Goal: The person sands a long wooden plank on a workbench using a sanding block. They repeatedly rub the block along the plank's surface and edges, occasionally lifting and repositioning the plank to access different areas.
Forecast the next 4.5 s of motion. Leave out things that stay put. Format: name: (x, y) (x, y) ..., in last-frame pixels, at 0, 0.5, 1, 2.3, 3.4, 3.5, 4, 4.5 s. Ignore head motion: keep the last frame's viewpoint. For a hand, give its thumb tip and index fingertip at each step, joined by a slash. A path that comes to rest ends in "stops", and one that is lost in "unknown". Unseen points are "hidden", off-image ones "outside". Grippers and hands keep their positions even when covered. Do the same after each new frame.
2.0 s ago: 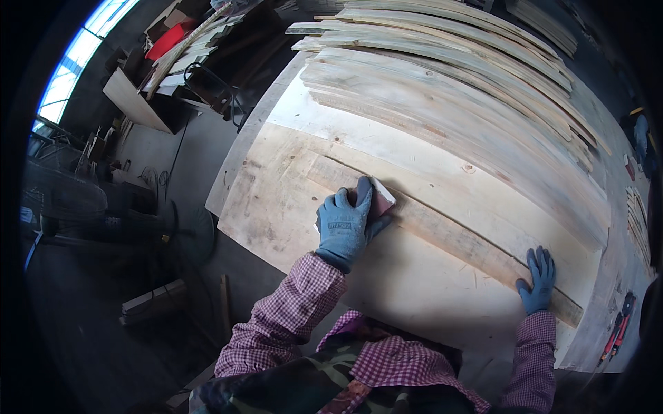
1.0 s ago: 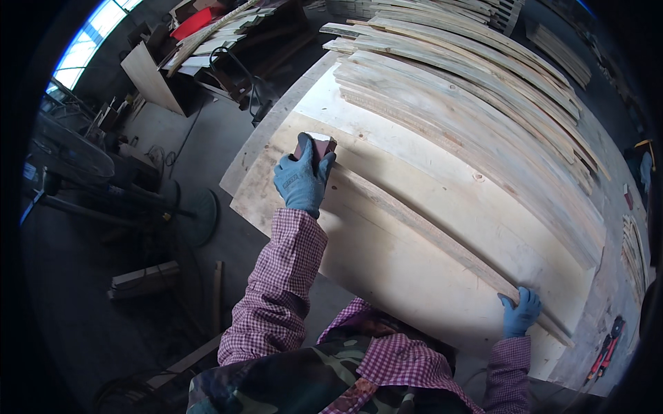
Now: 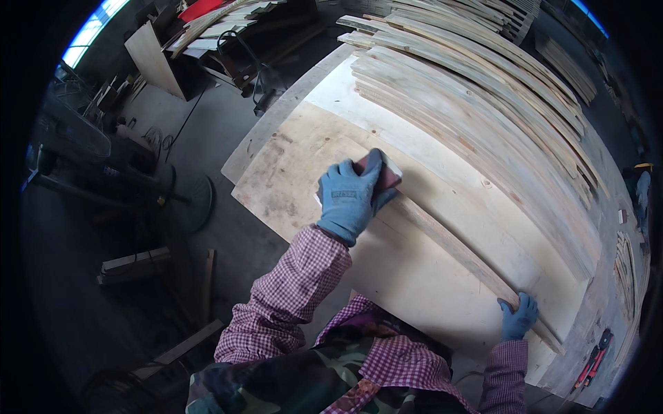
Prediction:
long wooden plank: (450, 242) (458, 252) (446, 241) (509, 254) stops
dark red sanding block: (371, 178) (426, 228) (351, 158) (399, 179) (451, 217) (472, 234) (396, 165) (474, 277)
left hand: (387, 189)/(373, 152) (441, 244)/(443, 202) (374, 170)/(359, 145) (402, 196)/(408, 163) (447, 235)/(463, 192) (469, 258)/(485, 217) (408, 186)/(400, 146) (474, 248)/(491, 210)
right hand: (500, 301)/(517, 296) (499, 300)/(517, 294) (499, 300)/(516, 294) (517, 282)/(535, 262) unknown

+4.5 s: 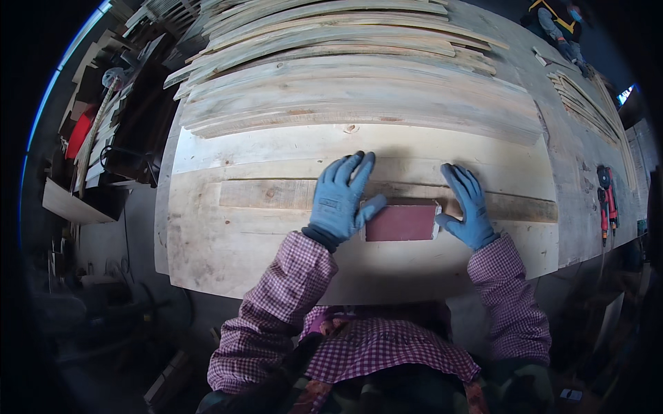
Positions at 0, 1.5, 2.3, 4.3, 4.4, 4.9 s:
long wooden plank: (394, 195) (394, 195) (394, 195) (394, 195) (394, 195) (427, 218)
dark red sanding block: (401, 221) (484, 193) (374, 187) (524, 209) (515, 207) (389, 270)
left hand: (375, 199)/(365, 153) (250, 181)/(246, 151) (253, 180)/(247, 151) (251, 191)/(246, 164) (250, 191)/(245, 164) (286, 232)/(285, 184)
right hand: (434, 217)/(444, 170) (480, 214)/(483, 175) (379, 207)/(373, 168) (512, 216)/(535, 204) (499, 215)/(523, 200) (385, 291)/(383, 257)

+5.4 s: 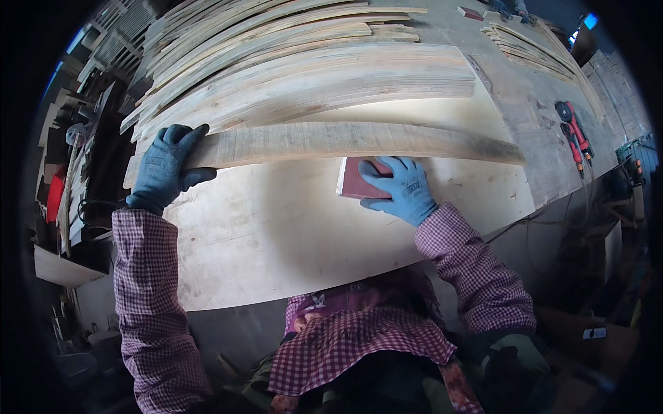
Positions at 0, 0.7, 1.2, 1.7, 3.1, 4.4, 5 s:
long wooden plank: (326, 140) (361, 127) (371, 109) (371, 115) (363, 100) (303, 114) (314, 105)
dark red sanding block: (366, 178) (493, 182) (480, 168) (485, 167) (345, 143) (242, 195) (226, 206)
left hand: (211, 176)/(204, 125) (201, 162)/(192, 104) (209, 137)/(200, 68) (209, 144)/(200, 80) (260, 130)/(235, 59) (225, 159)/(205, 83) (218, 155)/(204, 79)
right hand: (367, 212)/(363, 182) (475, 191)/(497, 179) (461, 168)/(484, 165) (470, 172)/(493, 166) (331, 163)/(354, 134) (252, 220)/(247, 187) (235, 230)/(218, 211)

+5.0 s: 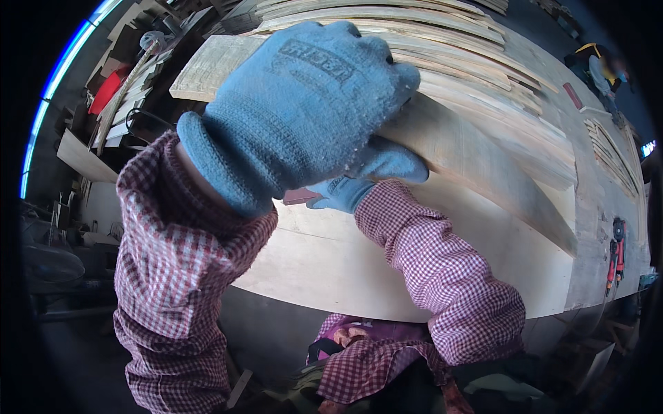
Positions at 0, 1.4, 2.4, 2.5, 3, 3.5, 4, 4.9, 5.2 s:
long wooden plank: (435, 135) (384, 166) (456, 168) (458, 160) (434, 156) (453, 226) (441, 245) stops
dark red sanding block: (302, 195) (299, 194) hidden hidden hidden (483, 266) (507, 222) (365, 243) (487, 232)
left hand: (379, 167)/(404, 67) (311, 198)/(316, 103) (373, 186)/(384, 73) (377, 181)/(390, 70) (355, 177)/(372, 83) (332, 240)/(327, 184) (340, 252)/(335, 212) (342, 260)/(339, 215) (344, 260)/(337, 214)
right hand: (303, 223)/(290, 195) (304, 217)/(296, 187) (294, 184)/(313, 163) (311, 182)/(332, 158) (291, 186)/(305, 156) (466, 281)/(490, 261) (494, 237)/(515, 217) (378, 269)/(379, 225) (484, 254)/(495, 216)

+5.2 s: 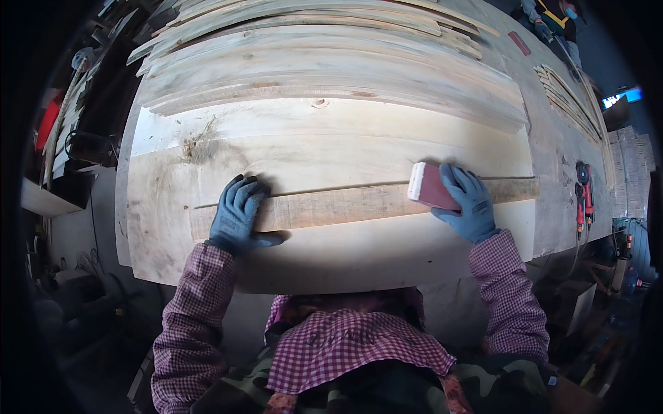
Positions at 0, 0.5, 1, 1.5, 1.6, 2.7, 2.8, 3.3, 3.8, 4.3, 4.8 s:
dark red sanding block: (434, 186) (330, 194) (381, 182) (448, 140) (442, 126) (439, 124) (439, 124) (432, 124) (509, 150) (535, 171) (480, 139)
left hand: (283, 234)/(266, 189) (277, 233)/(258, 176) (277, 229)/(258, 172) (276, 233)/(263, 179) (275, 233)/(263, 180) (273, 232)/(265, 186) (273, 232)/(265, 186) (274, 234)/(265, 188) (264, 261)/(251, 223) (258, 269)/(244, 229) (266, 265)/(254, 227)
right hand: (433, 210)/(441, 169) (348, 212)/(341, 168) (397, 197)/(390, 162) (443, 165)/(448, 159) (437, 150)/(445, 150) (434, 185)/(440, 187) (444, 177)/(449, 177) (436, 143)/(432, 105) (497, 156)/(516, 155) (529, 173)/(541, 170) (470, 154)/(489, 139)

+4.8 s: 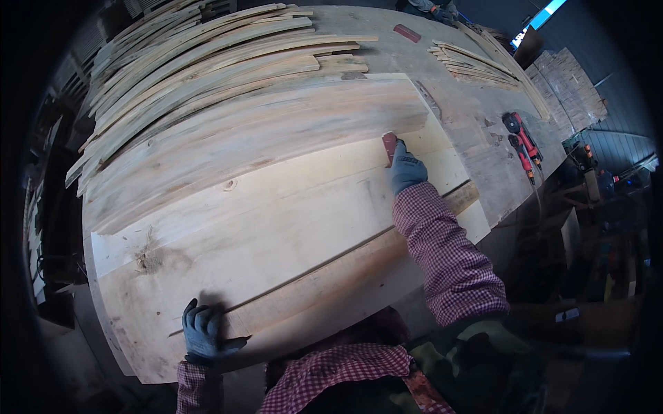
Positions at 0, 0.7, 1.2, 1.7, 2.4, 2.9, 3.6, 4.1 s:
dark red sanding block: (392, 148) (142, 230) (254, 188) (313, 183) (301, 259) (396, 218) (415, 209) (344, 243)
left hand: (244, 340)/(219, 312) (247, 327)/(224, 295) (257, 335)/(233, 303) (234, 321)/(210, 289) (226, 318)/(203, 292) stops
right hand: (387, 167)/(400, 144) (151, 246)/(151, 220) (257, 210)/(249, 172) (321, 206)/(313, 164) (309, 283)/(292, 240) (393, 243)/(384, 204) (412, 234)/(411, 195) (351, 269)/(340, 232)

